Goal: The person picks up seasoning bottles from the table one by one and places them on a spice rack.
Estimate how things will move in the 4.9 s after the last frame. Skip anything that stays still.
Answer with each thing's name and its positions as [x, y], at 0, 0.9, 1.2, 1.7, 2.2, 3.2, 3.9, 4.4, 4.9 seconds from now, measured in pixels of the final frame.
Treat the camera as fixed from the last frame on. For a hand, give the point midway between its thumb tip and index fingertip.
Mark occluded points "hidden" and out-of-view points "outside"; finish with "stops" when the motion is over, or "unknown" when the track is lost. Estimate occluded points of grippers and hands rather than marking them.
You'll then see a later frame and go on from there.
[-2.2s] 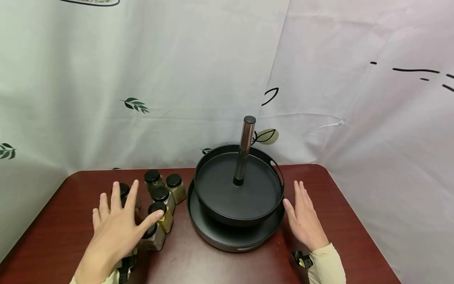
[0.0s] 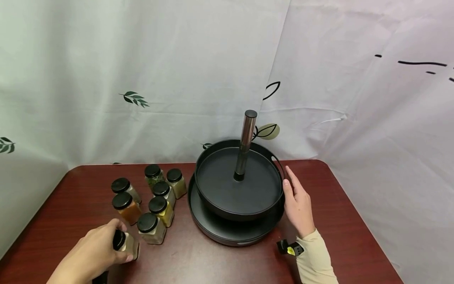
cream spice jar: [125, 245] [123, 244] [121, 242] [113, 237] [107, 234] [120, 198] [148, 172] [163, 163] [177, 157]
left hand: [125, 250] [119, 248] [116, 246] [106, 240] [99, 236] [112, 200] [140, 170] [154, 161] [170, 153]

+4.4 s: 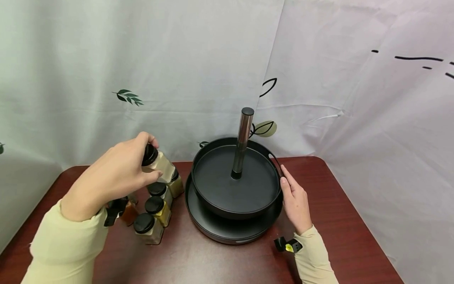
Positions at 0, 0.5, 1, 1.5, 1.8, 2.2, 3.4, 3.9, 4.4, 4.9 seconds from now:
cream spice jar: [158, 163] [173, 157] [192, 151] [203, 155] [205, 158] [205, 160] [205, 159] stops
left hand: [150, 161] [165, 153] [185, 146] [198, 150] [202, 152] [203, 155] [203, 151] [171, 162] [146, 187] [136, 210]

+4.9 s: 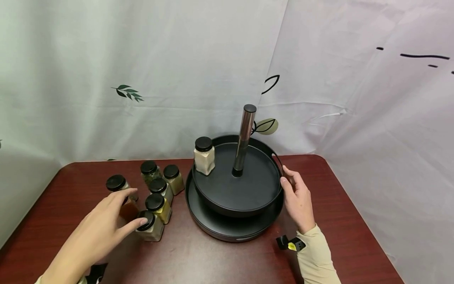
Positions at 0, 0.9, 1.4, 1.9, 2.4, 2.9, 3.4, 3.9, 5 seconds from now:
orange spice jar: [129, 209] [129, 209] [129, 209] [123, 206] [122, 209] [121, 209] [119, 208] [115, 196] [146, 167]
left hand: [137, 207] [112, 207] [107, 209] [111, 209] [119, 213] [115, 213] [110, 211] [108, 201] [139, 170]

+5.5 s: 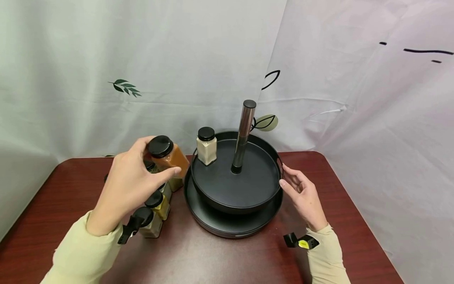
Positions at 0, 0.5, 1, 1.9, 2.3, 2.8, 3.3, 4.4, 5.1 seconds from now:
orange spice jar: [169, 157] [187, 152] [197, 156] [201, 163] [203, 164] [202, 165] [201, 156] stops
left hand: [164, 158] [185, 154] [194, 156] [199, 163] [199, 164] [199, 162] [179, 161] [143, 192] [141, 209]

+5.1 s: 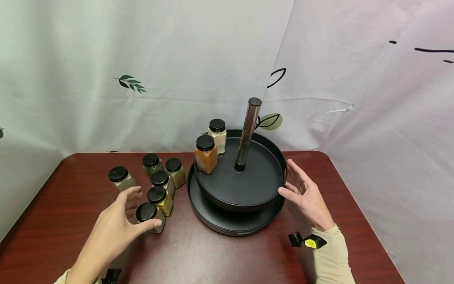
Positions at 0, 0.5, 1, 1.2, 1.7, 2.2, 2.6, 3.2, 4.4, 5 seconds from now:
grey-beige spice jar: [150, 217] [150, 217] [150, 217] [150, 217] [149, 218] [146, 217] [145, 216] [147, 202] [173, 163] [190, 151]
left hand: [145, 205] [145, 215] [145, 219] [143, 219] [143, 219] [140, 220] [139, 217] [140, 202] [170, 162] [188, 149]

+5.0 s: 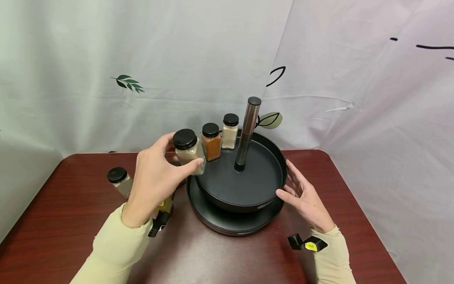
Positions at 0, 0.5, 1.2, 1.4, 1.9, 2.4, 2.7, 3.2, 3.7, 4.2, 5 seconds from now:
grey-beige spice jar: [189, 151] [201, 153] [204, 159] [204, 160] [204, 160] [203, 161] [202, 156] stops
left hand: [187, 149] [200, 153] [204, 158] [204, 159] [204, 161] [200, 159] [187, 160] [169, 171] [151, 186] [150, 200] [150, 202]

